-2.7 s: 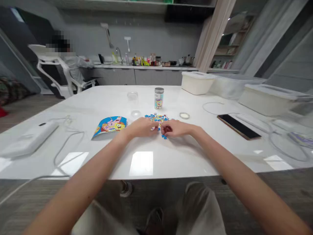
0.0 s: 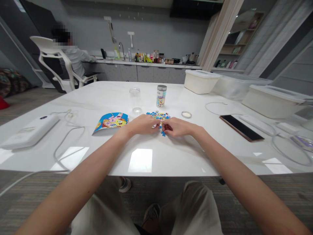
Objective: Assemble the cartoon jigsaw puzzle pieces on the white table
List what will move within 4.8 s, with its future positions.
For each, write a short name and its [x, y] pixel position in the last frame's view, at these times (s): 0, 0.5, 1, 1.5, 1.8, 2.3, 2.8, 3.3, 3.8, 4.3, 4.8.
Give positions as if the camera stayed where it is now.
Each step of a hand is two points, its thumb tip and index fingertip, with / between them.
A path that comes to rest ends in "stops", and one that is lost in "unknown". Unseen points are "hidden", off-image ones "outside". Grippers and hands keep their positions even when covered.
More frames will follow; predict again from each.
left hand: [157, 126]/[157, 127] [157, 126]/[157, 127] [157, 126]/[156, 127] [157, 129]/[158, 127] [156, 129]/[158, 126] [158, 129]/[159, 128] [157, 129]/[157, 128] [156, 131]/[159, 128] [159, 132]/[159, 128] [150, 124]/[145, 121] [151, 128]/[147, 124]
right hand: [168, 132]/[165, 133] [168, 131]/[163, 132] [171, 126]/[169, 126] [169, 131]/[168, 130] [170, 130]/[168, 129] [168, 128]/[165, 128] [164, 131]/[163, 129] [165, 129]/[163, 130] [163, 131]/[163, 131] [173, 120]/[172, 122] [177, 128]/[178, 129]

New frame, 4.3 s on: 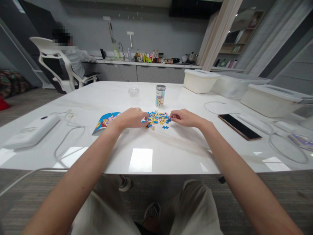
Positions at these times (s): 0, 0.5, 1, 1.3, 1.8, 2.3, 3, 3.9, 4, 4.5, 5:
left hand: [149, 123]/[145, 121] [150, 128]/[146, 123] [152, 127]/[149, 124] [154, 128]/[152, 124] [151, 124]/[147, 123] [148, 123]/[148, 124] [152, 133]/[150, 131] [151, 127]/[151, 126] [150, 128]/[151, 127] [146, 126]/[147, 127] [145, 134]/[144, 130]
right hand: [172, 120]/[171, 121] [176, 128]/[177, 129] [175, 129]/[179, 129] [172, 128]/[171, 126] [172, 127]/[169, 127] [157, 131]/[155, 130] [161, 136]/[163, 134] [164, 131]/[163, 130] [163, 130]/[161, 130] [162, 129]/[160, 128] [161, 129]/[157, 128]

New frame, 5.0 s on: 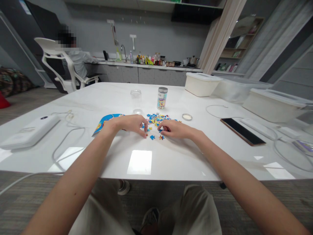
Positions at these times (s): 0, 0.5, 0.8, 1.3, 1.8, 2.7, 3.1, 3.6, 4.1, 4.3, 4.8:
left hand: [147, 137]/[146, 133] [151, 129]/[152, 127] [143, 124]/[144, 124] [147, 126]/[148, 126] [148, 123]/[149, 122] [146, 124]/[147, 122] [150, 123]/[150, 121] [148, 119]/[146, 121] [141, 122]/[142, 123] [144, 122]/[145, 120] [151, 121]/[149, 121]
right hand: [162, 132]/[159, 131] [164, 134]/[163, 131] [173, 125]/[168, 124] [178, 131]/[176, 132] [178, 132]/[175, 133] [178, 127]/[174, 126] stops

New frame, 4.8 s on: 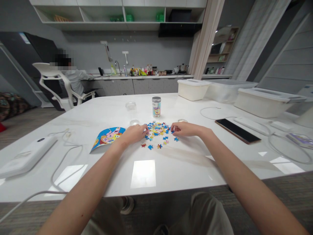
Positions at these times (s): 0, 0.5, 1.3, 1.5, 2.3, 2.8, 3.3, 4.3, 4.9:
left hand: [148, 131]/[146, 130] [139, 126]/[140, 127] [147, 130]/[145, 130] [148, 130]/[147, 126] [147, 129]/[147, 131] [148, 130]/[149, 128] [145, 129]/[143, 131] [148, 129]/[147, 127] [153, 135]/[153, 134]
right hand: [175, 134]/[171, 133] [175, 134]/[171, 133] [175, 135]/[171, 133] [175, 135]/[171, 132] [175, 135]/[171, 133] [169, 131]/[165, 128] [157, 135]/[155, 136] [159, 138]/[153, 137] [161, 136]/[155, 136]

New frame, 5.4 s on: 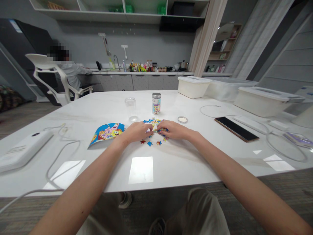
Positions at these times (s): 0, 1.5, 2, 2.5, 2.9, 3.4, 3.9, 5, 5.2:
left hand: [152, 132]/[150, 131] [149, 127]/[148, 126] [147, 128]/[145, 127] [148, 129]/[145, 128] [150, 133]/[144, 124] [150, 138]/[143, 126] [153, 131]/[145, 125] [152, 131]/[149, 129] [152, 131]/[150, 129]
right hand: [160, 132]/[157, 132] [162, 129]/[157, 127] [157, 132]/[152, 127] [159, 130]/[158, 123] [171, 118]/[167, 117] [175, 129]/[171, 126] [171, 135]/[169, 128] [169, 130]/[165, 128] [169, 130]/[164, 128]

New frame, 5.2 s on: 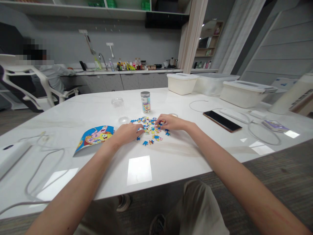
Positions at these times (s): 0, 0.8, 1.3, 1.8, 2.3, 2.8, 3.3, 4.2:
left hand: [143, 131]/[141, 129] [143, 131]/[143, 131] [143, 131]/[141, 130] [147, 135]/[147, 133] [143, 131]/[142, 131] stops
right hand: [160, 128]/[156, 127] [156, 129]/[154, 129] [157, 129]/[154, 129] [158, 128]/[155, 129] [158, 128]/[154, 129] [157, 125]/[153, 129] [154, 131]/[151, 130] [156, 131]/[152, 131]

